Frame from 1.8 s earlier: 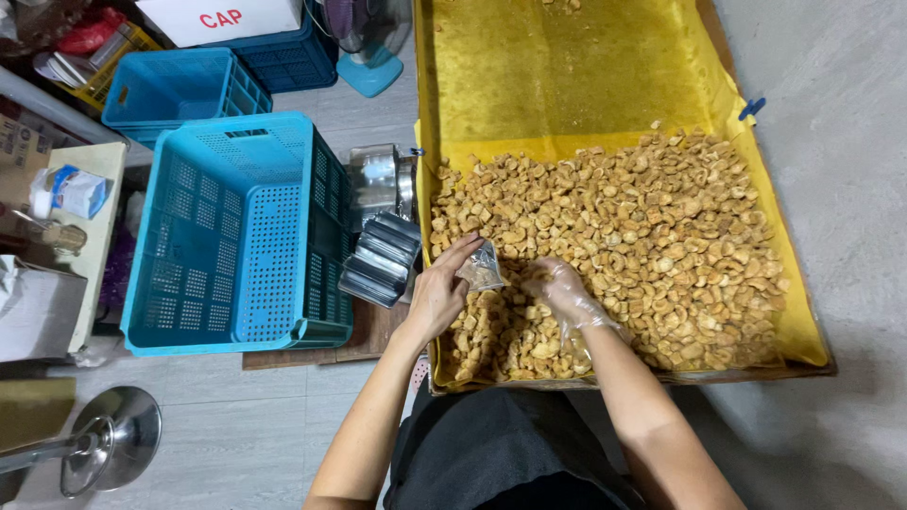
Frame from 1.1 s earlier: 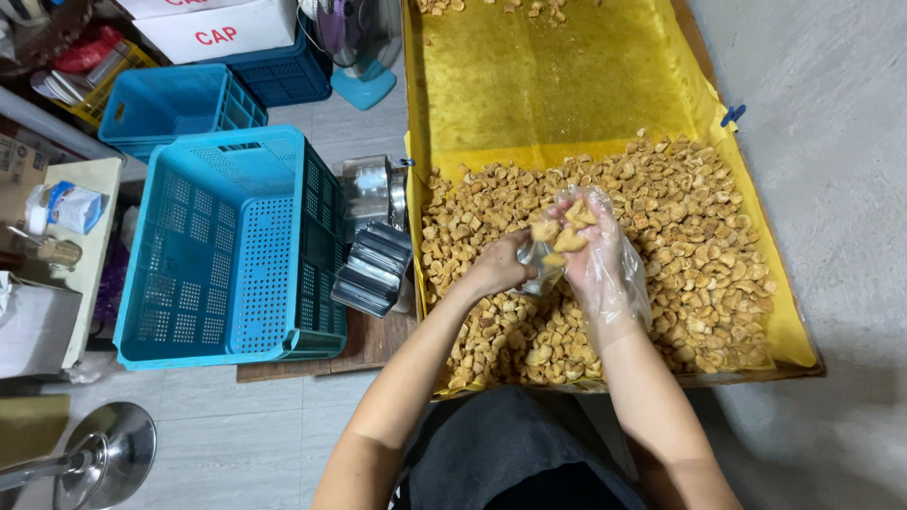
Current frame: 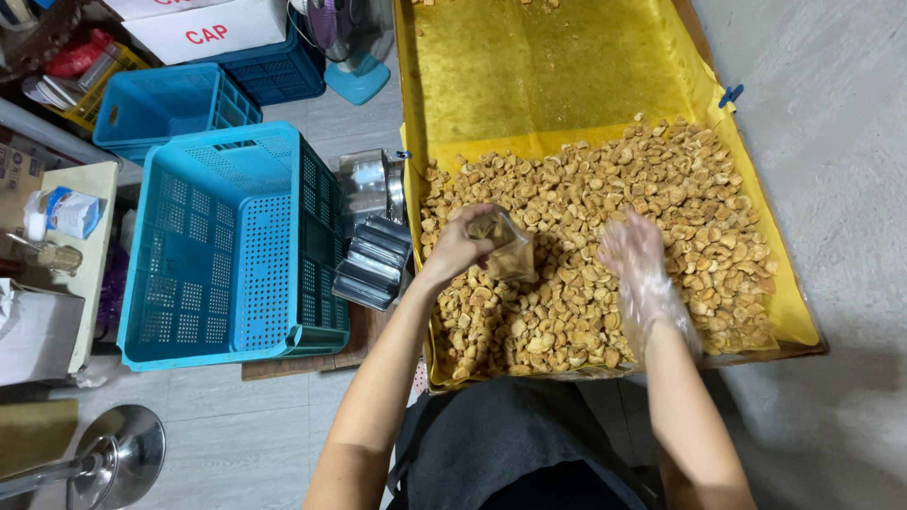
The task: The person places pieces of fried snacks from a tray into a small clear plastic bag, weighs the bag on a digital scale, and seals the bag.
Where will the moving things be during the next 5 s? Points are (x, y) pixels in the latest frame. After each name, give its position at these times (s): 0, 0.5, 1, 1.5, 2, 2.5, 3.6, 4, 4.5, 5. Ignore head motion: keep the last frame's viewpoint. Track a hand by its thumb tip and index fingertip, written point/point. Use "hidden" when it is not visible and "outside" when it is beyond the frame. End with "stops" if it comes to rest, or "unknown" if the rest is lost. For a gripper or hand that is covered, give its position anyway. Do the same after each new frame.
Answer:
clear plastic bag: (503, 246) (488, 251) (500, 247) (521, 238) (546, 241) (534, 250) (505, 249) (508, 239) (529, 241) (530, 247)
handful of fried snacks: hidden hidden (572, 235) (599, 227) (581, 188) (543, 204) hidden hidden hidden hidden
handful of fried snacks: hidden hidden hidden hidden hidden hidden hidden (565, 234) (557, 194) (548, 197)
left hand: (492, 249)/(493, 209) (478, 266)/(482, 220) (491, 266)/(491, 219) (515, 255)/(508, 209) (548, 238)/(536, 200) (529, 239)/(520, 208) (485, 254)/(498, 213) (493, 250)/(502, 208) (523, 247)/(523, 205) (519, 245)/(527, 206)
right hand: (615, 224)/(625, 208) (591, 267)/(641, 243) (556, 272)/(565, 224) (580, 219)/(583, 210) (602, 167)/(577, 163) (551, 176)/(542, 167) (540, 289)/(537, 260) (551, 239)/(557, 217) (569, 163)/(562, 143) (566, 167)/(552, 168)

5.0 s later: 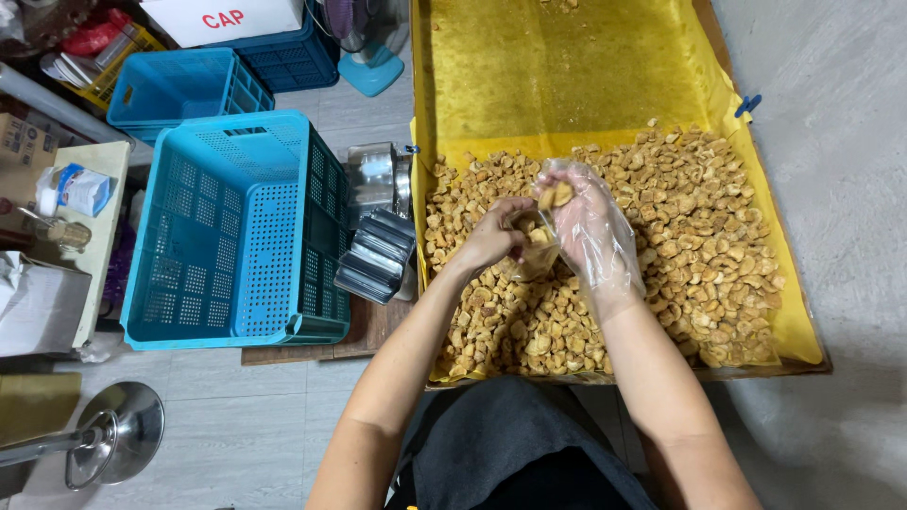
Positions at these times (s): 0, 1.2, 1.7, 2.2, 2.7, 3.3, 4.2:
clear plastic bag: (533, 246) (507, 247) (531, 244) (536, 242) (534, 241) (527, 241) (685, 233)
handful of fried snacks: hidden (569, 268) (536, 209) (550, 202) (531, 216) hidden hidden
left hand: (521, 243)/(533, 205) (491, 249)/(503, 212) (518, 238)/(530, 198) (522, 236)/(533, 197) (517, 238)/(535, 202) (516, 243)/(533, 206) (683, 219)/(721, 195)
right hand: (574, 167)/(560, 168) (562, 274)/(561, 265) (528, 207)/(525, 179) (535, 189)/(535, 181) (541, 213)/(531, 197) (571, 318)/(562, 305) (741, 218)/(753, 191)

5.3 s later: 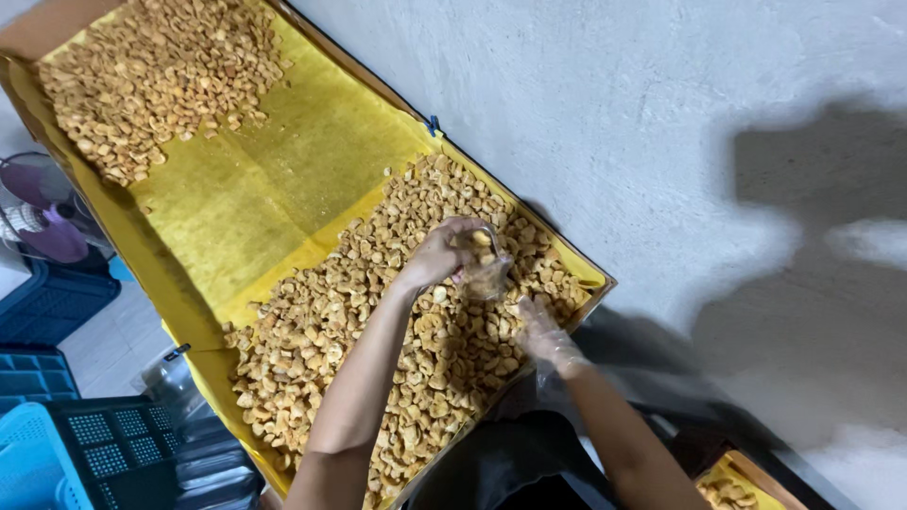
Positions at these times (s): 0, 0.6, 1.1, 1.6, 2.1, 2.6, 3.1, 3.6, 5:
clear plastic bag: (485, 264) (473, 264) (477, 262) (480, 262) (481, 249) (463, 231) (474, 224) (464, 237) (461, 242)
left hand: (471, 259)/(489, 228) (460, 256)/(480, 234) (456, 252)/(482, 221) (465, 239)/(481, 210) (462, 232)/(482, 202) (443, 218)/(465, 185) (453, 216)/(472, 179) (449, 232)/(469, 198) (445, 233)/(466, 200)
right hand: (517, 334)/(517, 299) (497, 331)/(500, 318) (570, 273)/(539, 239) (485, 229)/(483, 205) (528, 219)/(529, 208) (494, 323)/(495, 288) (491, 333)/(480, 323) (538, 274)/(498, 226) (489, 349)/(471, 331)

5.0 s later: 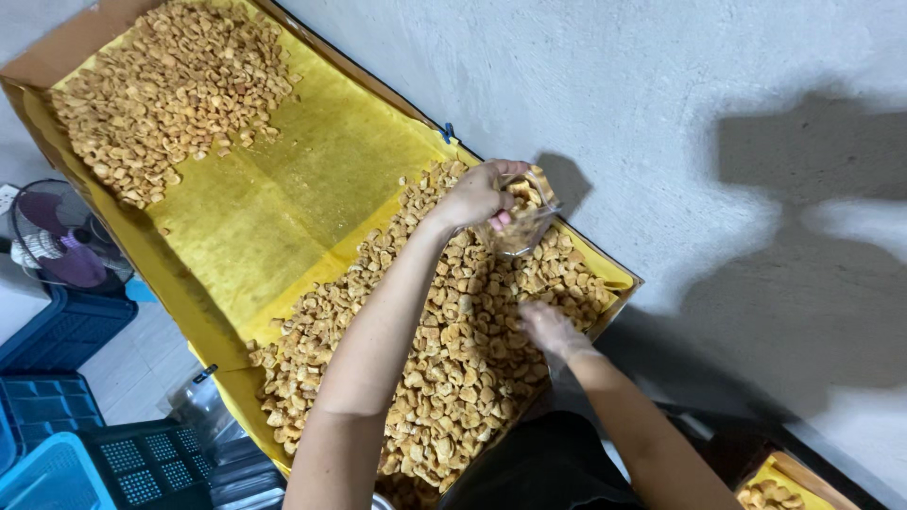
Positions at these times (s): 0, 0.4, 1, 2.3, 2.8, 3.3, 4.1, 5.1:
clear plastic bag: (524, 211) (513, 219) (516, 223) (517, 231) (469, 253) (388, 335) outside outside
fried snack piece: hidden (572, 216) (527, 165) hidden hidden hidden hidden hidden
left hand: (508, 202)/(526, 168) (501, 206)/(519, 174) (507, 204)/(519, 172) (502, 222)/(515, 185) (456, 254)/(450, 209) (367, 343)/(353, 299) outside outside
right hand: (545, 330)/(523, 315) (618, 230)/(586, 198) (524, 176)/(510, 160) (558, 179)/(545, 159) (508, 182)/(475, 180) (406, 271)/(387, 247) outside/(376, 489) outside/(355, 490)

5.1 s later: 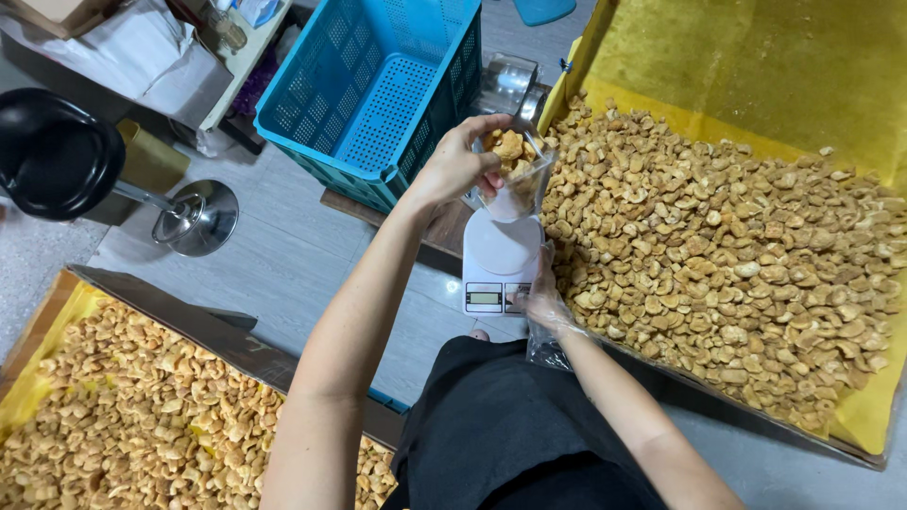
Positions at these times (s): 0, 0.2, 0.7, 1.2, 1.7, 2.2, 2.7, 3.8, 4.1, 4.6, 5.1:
clear plastic bag: (514, 170) (519, 176) (528, 206) (524, 216) (524, 219) (523, 216) (524, 217) (493, 223) (504, 216) (496, 227) (497, 227)
left hand: (497, 161)/(507, 119) (500, 169)/(514, 128) (512, 206)/(521, 167) (505, 218)/(513, 178) (508, 220)/(512, 182) (516, 199)/(518, 155) (512, 197)/(504, 187) (503, 248)/(484, 188) stops
right hand: (502, 292)/(545, 238) (516, 287)/(559, 234) (617, 203)/(622, 180) (611, 214)/(611, 196) (600, 209)/(600, 195) (595, 185)/(592, 171) (626, 195)/(622, 184) (505, 205)/(505, 186) (563, 193)/(581, 172) (503, 222)/(505, 215) (507, 226)/(499, 218)

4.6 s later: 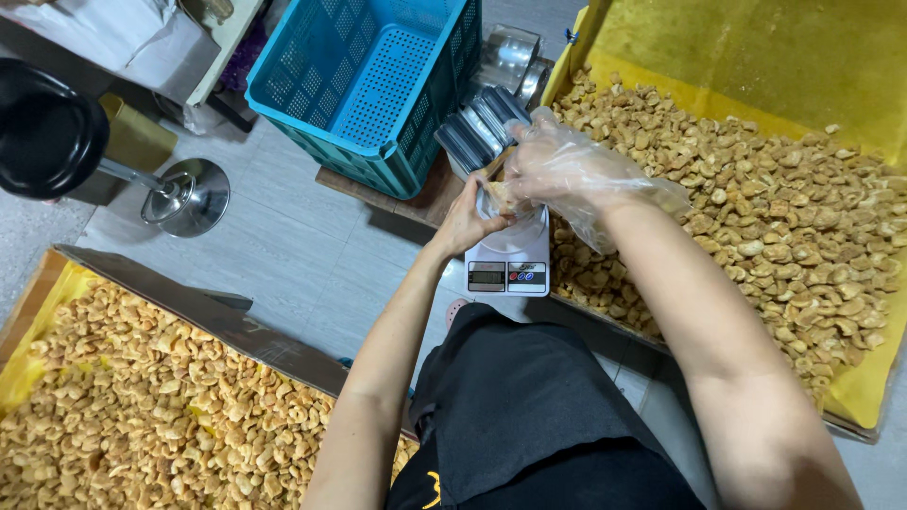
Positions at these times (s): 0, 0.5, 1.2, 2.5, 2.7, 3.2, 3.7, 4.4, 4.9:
clear plastic bag: (506, 205) (507, 205) (512, 193) (517, 196) (523, 200) (530, 188) (553, 212) (528, 255) (532, 277)
left hand: (511, 222)/(491, 171) (513, 223)/(492, 168) (514, 228)/(480, 154) (506, 233)/(496, 158) (515, 229)/(517, 191) (527, 136)/(513, 140) (553, 137)/(526, 143) (526, 193)/(527, 190) (536, 212)/(544, 206)
right hand: (517, 197)/(518, 191) (521, 201)/(512, 194) (614, 159)/(626, 147) (568, 137)/(561, 135) (549, 168)/(538, 158) (567, 127)/(566, 101) (578, 135)/(573, 127) (551, 195)/(540, 194) (555, 202)/(544, 193)

